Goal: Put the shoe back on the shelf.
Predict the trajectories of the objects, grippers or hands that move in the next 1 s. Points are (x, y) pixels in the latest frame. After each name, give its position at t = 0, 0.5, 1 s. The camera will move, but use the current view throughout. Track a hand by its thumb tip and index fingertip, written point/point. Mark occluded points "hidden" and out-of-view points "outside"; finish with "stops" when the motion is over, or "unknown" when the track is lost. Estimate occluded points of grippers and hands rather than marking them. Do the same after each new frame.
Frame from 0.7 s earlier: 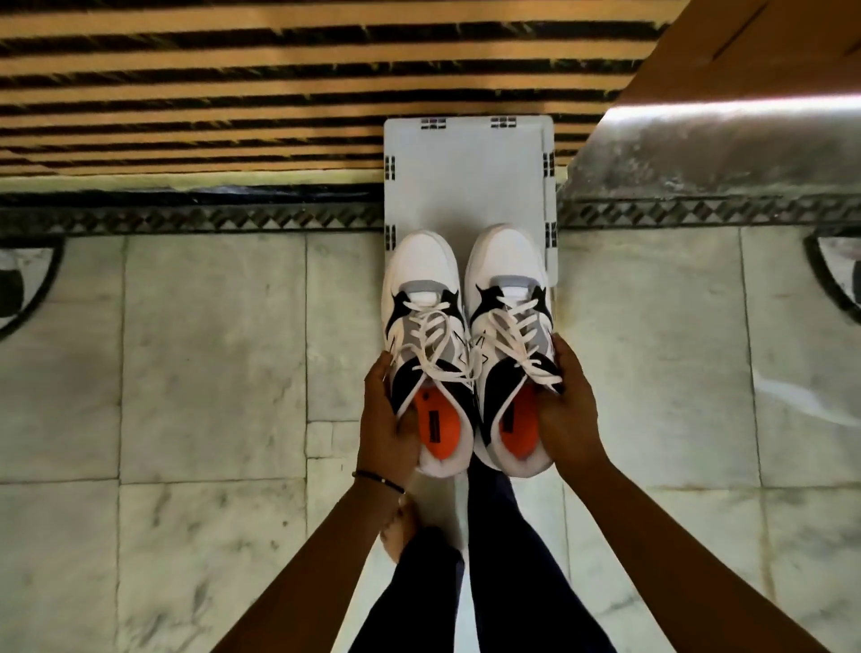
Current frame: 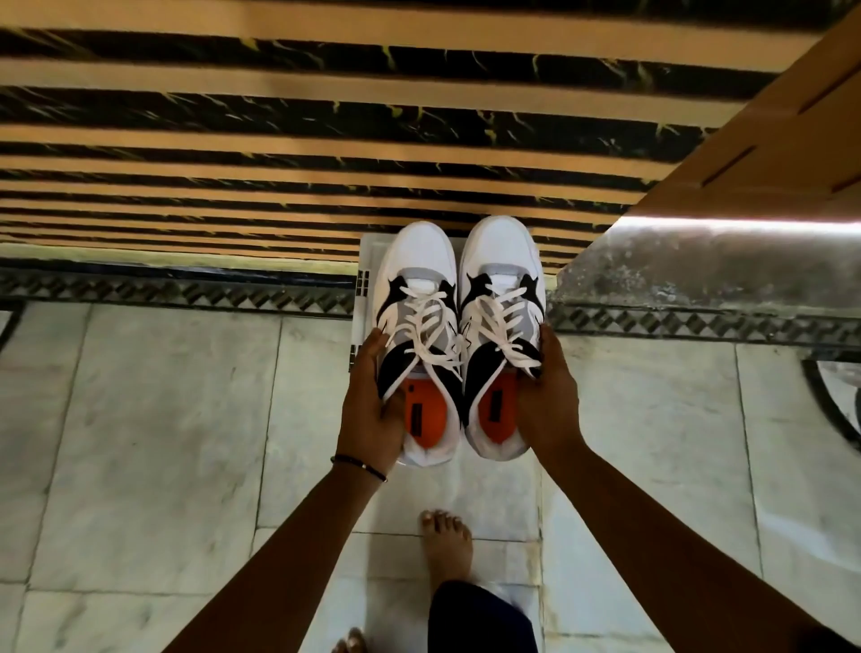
white and black sneaker with orange insole: (420, 342) (417, 313) (415, 315)
white and black sneaker with orange insole: (500, 337) (489, 320) (491, 323)
left hand: (399, 384)/(382, 335) (408, 347)/(387, 301) (413, 347)/(387, 300)
right hand: (515, 362)/(537, 319) (495, 346)/(522, 306) (497, 372)/(526, 321)

